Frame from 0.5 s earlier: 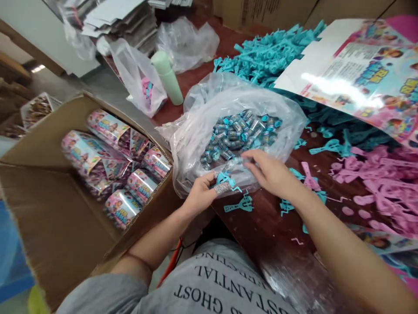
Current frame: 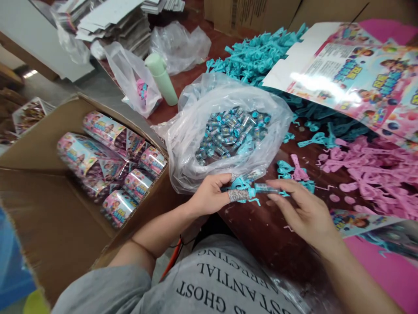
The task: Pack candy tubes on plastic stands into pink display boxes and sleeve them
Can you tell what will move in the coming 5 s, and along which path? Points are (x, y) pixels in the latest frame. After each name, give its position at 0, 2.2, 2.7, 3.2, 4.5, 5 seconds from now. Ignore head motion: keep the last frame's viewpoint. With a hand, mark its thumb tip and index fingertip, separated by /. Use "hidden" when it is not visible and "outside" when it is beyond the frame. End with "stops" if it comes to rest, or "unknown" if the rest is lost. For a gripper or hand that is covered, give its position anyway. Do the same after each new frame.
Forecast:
teal plastic stand: (243, 188) hidden hidden (204, 204) (253, 209) (246, 196)
left hand: (254, 198)/(246, 192) (148, 82)/(143, 91) unknown

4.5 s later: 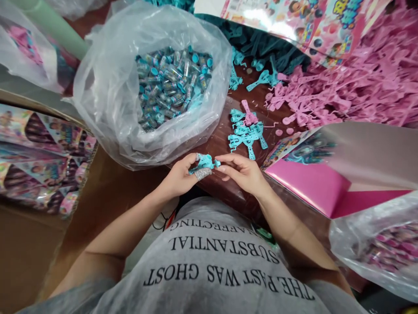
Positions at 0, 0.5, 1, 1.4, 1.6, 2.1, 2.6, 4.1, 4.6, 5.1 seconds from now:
teal plastic stand: (206, 162) (196, 152) (193, 152) (181, 150) (170, 145) (178, 143) (175, 142) (246, 172) (276, 181) (292, 216)
clear candy tube with blue cap: hidden hidden hidden hidden hidden (186, 131) (185, 132) (262, 168) (292, 178) (311, 220)
clear candy tube with blue cap: hidden hidden hidden hidden hidden hidden hidden (265, 182) (292, 196) (312, 224)
left hand: (210, 171)/(210, 164) (204, 159)/(202, 153) (196, 158)/(198, 156) (183, 157)/(185, 153) (169, 144)/(176, 148) (177, 145)/(182, 146) (170, 146)/(176, 146) (250, 178)/(245, 177) (284, 196)/(273, 187) (294, 210)/(279, 196)
right hand: (217, 169)/(213, 159) (209, 160)/(206, 151) (202, 159)/(199, 152) (191, 149)/(189, 139) (183, 98)/(183, 93) (187, 131)/(182, 124) (175, 131)/(183, 139) (272, 183)/(264, 179) (311, 207)/(316, 181) (313, 228)/(310, 212)

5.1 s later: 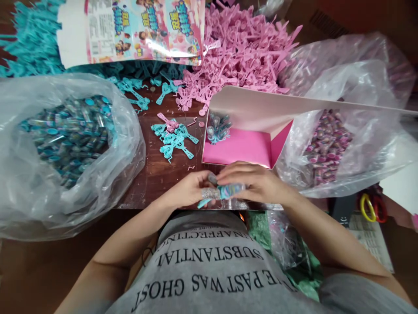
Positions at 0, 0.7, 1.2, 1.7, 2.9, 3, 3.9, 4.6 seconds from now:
pink display box: (245, 138) (250, 135) (248, 136) (252, 136) (213, 152) stops
teal plastic stand: (219, 193) (219, 147) (215, 143) hidden hidden hidden hidden hidden
teal plastic stand: hidden hidden hidden hidden (123, 188) (125, 188) (86, 208) (99, 202)
clear candy tube with blue cap: (232, 188) (219, 138) (214, 133) hidden hidden hidden hidden hidden
clear candy tube with blue cap: (234, 191) (217, 148) (214, 143) hidden hidden hidden hidden hidden
clear candy tube with blue cap: hidden hidden hidden hidden (119, 178) (125, 178) (85, 199) (92, 190)
left hand: (219, 187)/(213, 180) (200, 131)/(204, 123) (198, 132)/(207, 126) unknown
right hand: (232, 195)/(220, 184) (218, 151)/(223, 148) (217, 150)/(219, 148) (213, 149)/(220, 120) (118, 178)/(111, 176) (125, 186)/(120, 180) (76, 204)/(87, 199) (110, 184)/(99, 180)

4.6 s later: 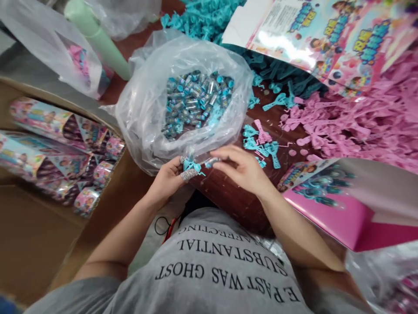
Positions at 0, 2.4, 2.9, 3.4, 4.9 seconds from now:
pink display box: (340, 205) (357, 196) (368, 210) (351, 205) (351, 205)
teal plastic stand: (191, 167) (317, 199) hidden hidden hidden
teal plastic stand: hidden (266, 169) (266, 169) (251, 156) (195, 161)
clear candy tube with blue cap: (191, 154) (322, 191) hidden hidden hidden
clear candy tube with blue cap: (213, 161) (313, 199) hidden hidden hidden
left hand: (201, 171)/(195, 167) (285, 199)/(291, 176) (334, 186)/(353, 160) (248, 162)/(251, 158) (196, 156)/(198, 166)
right hand: (211, 159)/(206, 151) (324, 203)/(313, 208) (333, 201)/(357, 171) (269, 168)/(279, 141) (201, 154)/(197, 145)

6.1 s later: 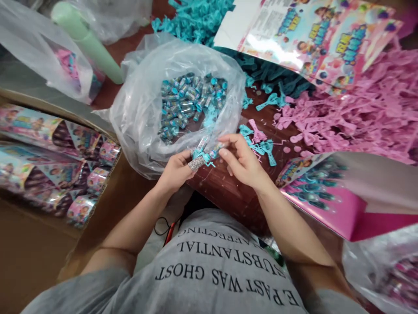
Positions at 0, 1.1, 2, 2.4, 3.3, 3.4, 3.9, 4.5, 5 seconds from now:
pink display box: (336, 199) (336, 199) (357, 198) (344, 190) (342, 195) stops
teal plastic stand: (202, 157) (342, 218) (369, 177) (356, 164) hidden hidden hidden hidden hidden
teal plastic stand: hidden hidden hidden (257, 131) (246, 145) (246, 152) (199, 162) (179, 137) (174, 141)
clear candy tube with blue cap: (204, 143) (370, 223) (353, 166) hidden hidden hidden hidden hidden hidden
clear candy tube with blue cap: hidden (367, 237) (356, 174) hidden hidden hidden hidden hidden hidden
clear candy tube with blue cap: hidden hidden hidden hidden hidden hidden hidden (199, 112) (186, 131)
left hand: (207, 160)/(204, 161) (323, 221)/(329, 209) (365, 188)/(366, 173) (268, 149)/(264, 138) (250, 164)/(245, 161) (245, 165)/(239, 162) (192, 170)/(194, 172) (178, 141)/(174, 147) (176, 142)/(177, 146)

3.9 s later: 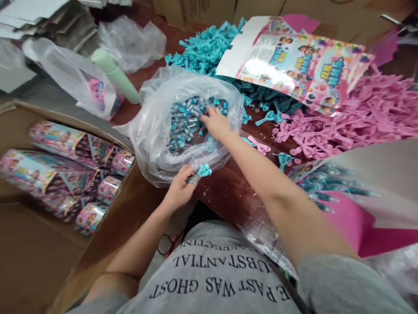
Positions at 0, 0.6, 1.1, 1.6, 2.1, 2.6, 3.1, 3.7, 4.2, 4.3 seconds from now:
teal plastic stand: (203, 171) (186, 148) (181, 151) (186, 153) (177, 149) (200, 165) (241, 178) (398, 252) (362, 189) (354, 189)
clear candy tube with blue cap: hidden (204, 126) (192, 143) (191, 148) (182, 139) (206, 155) (254, 174) outside (374, 191) (362, 189)
clear candy tube with blue cap: hidden hidden hidden hidden (198, 127) (215, 167) (266, 187) outside (374, 199) (361, 198)
left hand: (196, 179)/(198, 180) (184, 152)/(181, 157) (183, 152)/(183, 156) (177, 160)/(187, 155) (180, 154)/(179, 154) (207, 170)/(204, 170) (246, 185)/(246, 181) (399, 256)/(386, 246) (335, 185)/(324, 180) (333, 185)/(328, 180)
right hand: (206, 121)/(199, 120) (199, 124)/(204, 120) (191, 143)/(188, 134) (186, 149)/(197, 153) (192, 125)/(201, 120) (215, 172)/(210, 164) (267, 196)/(262, 187) outside (371, 206)/(368, 199) (356, 199)/(355, 197)

